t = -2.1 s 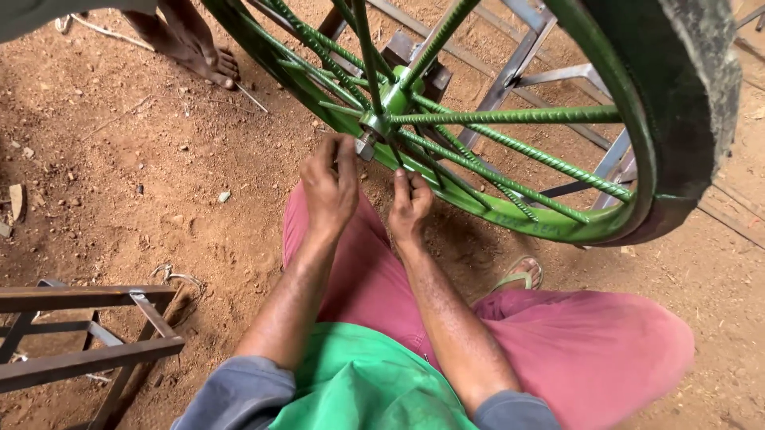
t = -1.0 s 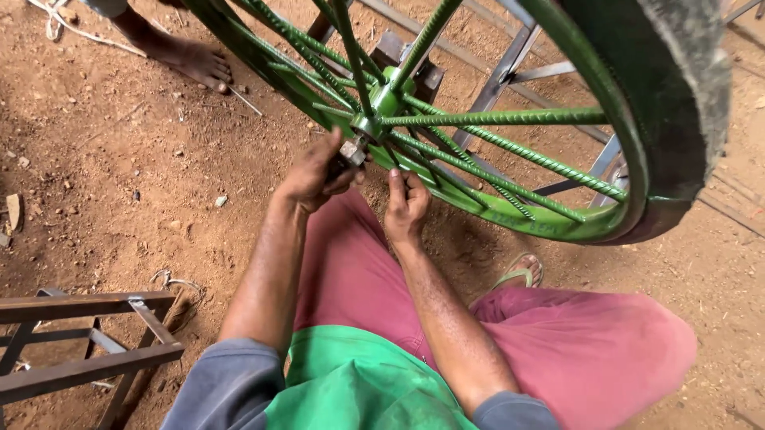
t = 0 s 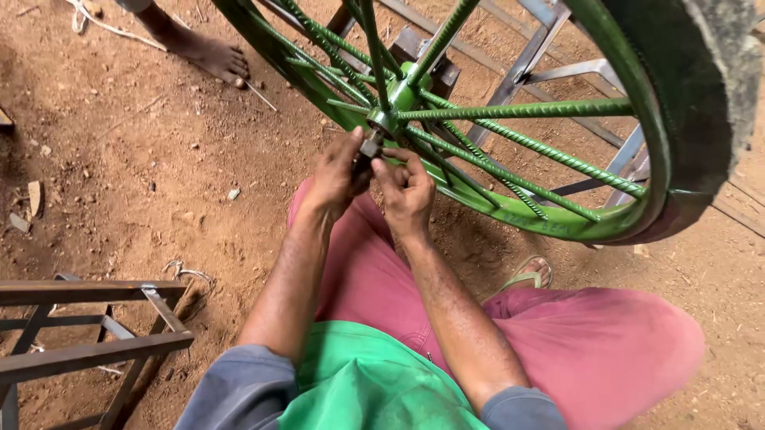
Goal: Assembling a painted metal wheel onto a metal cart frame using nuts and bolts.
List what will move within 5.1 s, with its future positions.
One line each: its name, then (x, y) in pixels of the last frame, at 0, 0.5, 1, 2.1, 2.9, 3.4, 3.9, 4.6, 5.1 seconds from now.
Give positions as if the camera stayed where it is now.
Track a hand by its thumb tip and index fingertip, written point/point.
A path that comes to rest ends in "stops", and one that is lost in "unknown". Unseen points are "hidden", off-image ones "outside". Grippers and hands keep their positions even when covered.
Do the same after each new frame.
steel hex nut: (369, 149) (368, 164) (371, 165) (372, 143) (375, 145) (379, 135) (363, 135) (365, 127) (367, 135)
left hand: (362, 130)/(370, 148) (369, 131)/(374, 156) (361, 158)/(372, 158) (363, 145)/(367, 137) (364, 144)/(362, 139) (378, 152)/(365, 130) (367, 150)/(360, 142) (372, 145)/(368, 151) (371, 146)/(363, 145)
right hand: (377, 164)/(383, 153) (371, 172)/(378, 153) (383, 159)/(382, 155) (378, 158)/(387, 152) (379, 159)/(390, 147) (381, 160)/(384, 151) (388, 162)/(388, 153) (395, 165)/(391, 161) (396, 169)/(391, 164)

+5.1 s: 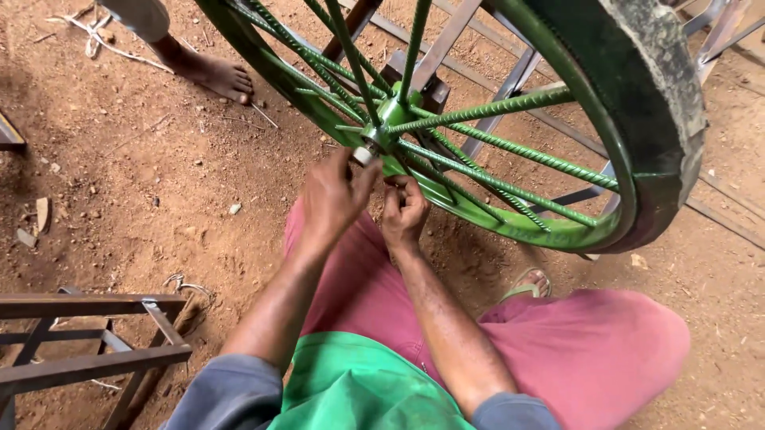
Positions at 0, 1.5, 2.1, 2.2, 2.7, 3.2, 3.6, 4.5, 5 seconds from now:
left hand: (366, 167)/(359, 165) (371, 166)/(359, 150) (375, 174)/(359, 150) (374, 170)/(355, 145) (374, 166)/(355, 152) (376, 165)/(356, 150) (340, 172)/(341, 165) (349, 168)/(353, 151) (368, 166)/(349, 147)
right hand: (392, 188)/(387, 182) (392, 191)/(386, 188) (393, 198)/(388, 188) (393, 198)/(387, 189) (392, 192)/(387, 191) (391, 193)/(386, 191) (384, 191)/(380, 190) (365, 200)/(363, 201) (378, 195)/(378, 193)

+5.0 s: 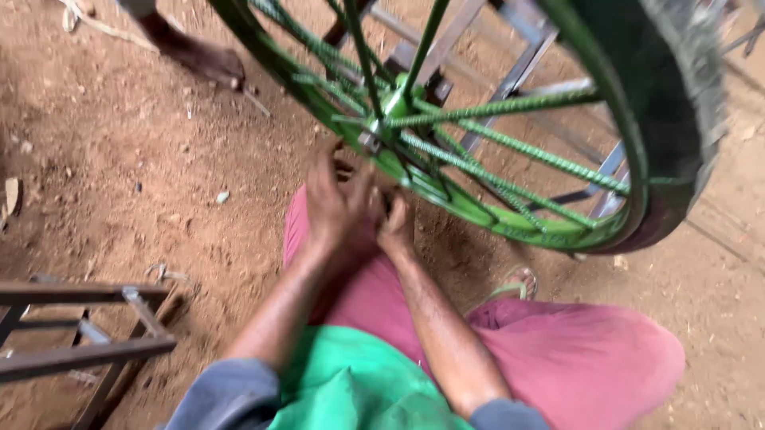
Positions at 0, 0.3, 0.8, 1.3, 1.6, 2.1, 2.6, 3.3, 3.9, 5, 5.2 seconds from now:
steel hex nut: (369, 141) (367, 145) (369, 145) (365, 144) (365, 144) (365, 144) (376, 143) (376, 142) (411, 154) (404, 160) (409, 161)
thin metal pin: hidden hidden hidden (385, 186) (368, 198) (382, 172) (417, 182) hidden hidden hidden hidden
left hand: (373, 166)/(354, 146) (382, 155)/(356, 133) (380, 160)/(356, 141) (370, 194)/(367, 184) (366, 185)/(366, 173) (349, 156)/(343, 135) (371, 138)/(376, 142) (366, 145)/(363, 141) (380, 169)/(389, 139) (381, 167)/(371, 153) (382, 165)/(374, 151)
right hand: (378, 194)/(378, 192) (379, 193)/(377, 196) (396, 186)/(389, 201) (385, 189)/(381, 191) (374, 200)/(369, 191) (373, 184)/(378, 192) (423, 184)/(436, 176) (411, 186)/(409, 192) (382, 164)/(368, 162) stops

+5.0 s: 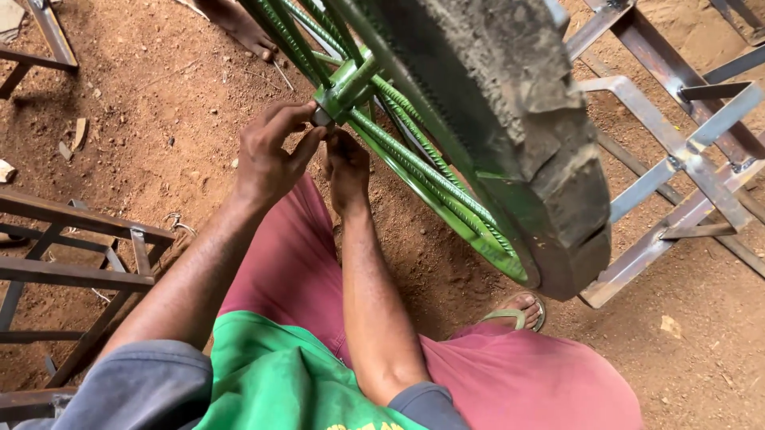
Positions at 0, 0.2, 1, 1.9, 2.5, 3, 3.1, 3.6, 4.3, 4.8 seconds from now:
steel hex nut: (322, 117) (324, 119) (327, 127) (310, 116) (285, 100) (274, 96) (275, 94) (270, 97) (277, 100) (289, 107)
thin metal pin: hidden hidden hidden hidden hidden hidden hidden (257, 89) (276, 95) (287, 102)
left hand: (322, 131)/(312, 113) (322, 128)/(313, 111) (328, 137)/(322, 119) (311, 122)/(308, 102) (300, 116)/(313, 120) (296, 111)/(304, 107) (300, 111)/(305, 107) (297, 108)/(296, 107) (304, 111)/(296, 113) (314, 118)/(306, 118)
right hand: (336, 136)/(324, 131) (342, 134)/(332, 129) (336, 131)/(330, 124) (343, 137)/(331, 150) (314, 132)/(306, 129) (285, 146)/(298, 142) (266, 122)/(278, 114) (258, 86)/(261, 80) (279, 95)/(274, 77) (287, 101)/(288, 90)

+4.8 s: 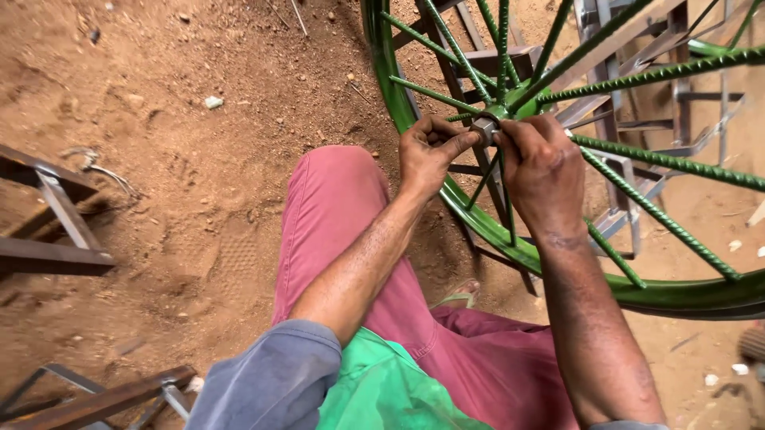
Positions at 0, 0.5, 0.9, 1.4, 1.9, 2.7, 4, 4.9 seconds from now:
steel hex nut: (484, 131) (470, 133) (460, 134) (448, 136) hidden hidden (462, 144) (467, 143)
thin metal pin: (496, 131) hidden hidden hidden hidden hidden hidden (472, 143)
left hand: (469, 137)/(456, 132) (453, 146)/(444, 142) (435, 143)/(424, 142) (439, 144)/(428, 141) (426, 149)/(418, 146) (429, 151)/(421, 148) (449, 157)/(439, 144) (457, 154)/(445, 141)
right hand: (499, 132)/(502, 123) (493, 153)/(491, 143) (476, 145)/(477, 137) (480, 146)/(478, 136) (474, 149)/(470, 142) (469, 150)/(471, 148) (479, 156)/(499, 143) (471, 165)/(488, 144)

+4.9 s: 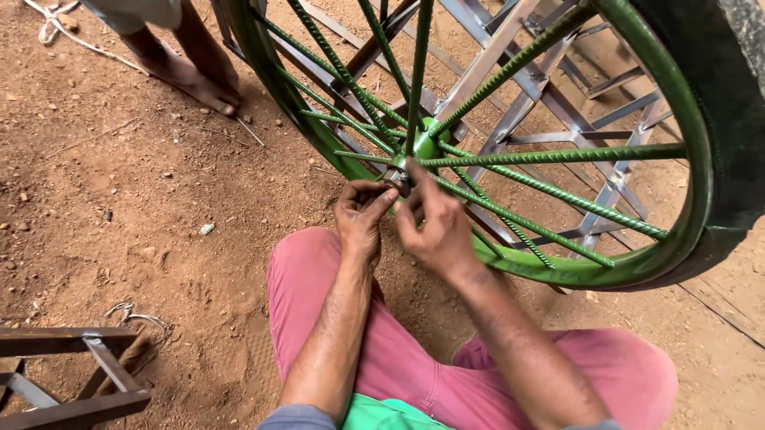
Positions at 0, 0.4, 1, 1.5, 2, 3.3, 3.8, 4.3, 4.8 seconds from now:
right hand: (400, 203)/(408, 177) (394, 229)/(409, 191) (376, 229)/(398, 201) (376, 226)/(392, 199) (386, 219)/(399, 193) (418, 179)/(404, 163) (404, 179)/(398, 162) (417, 181)/(411, 172) (412, 184)/(410, 175)

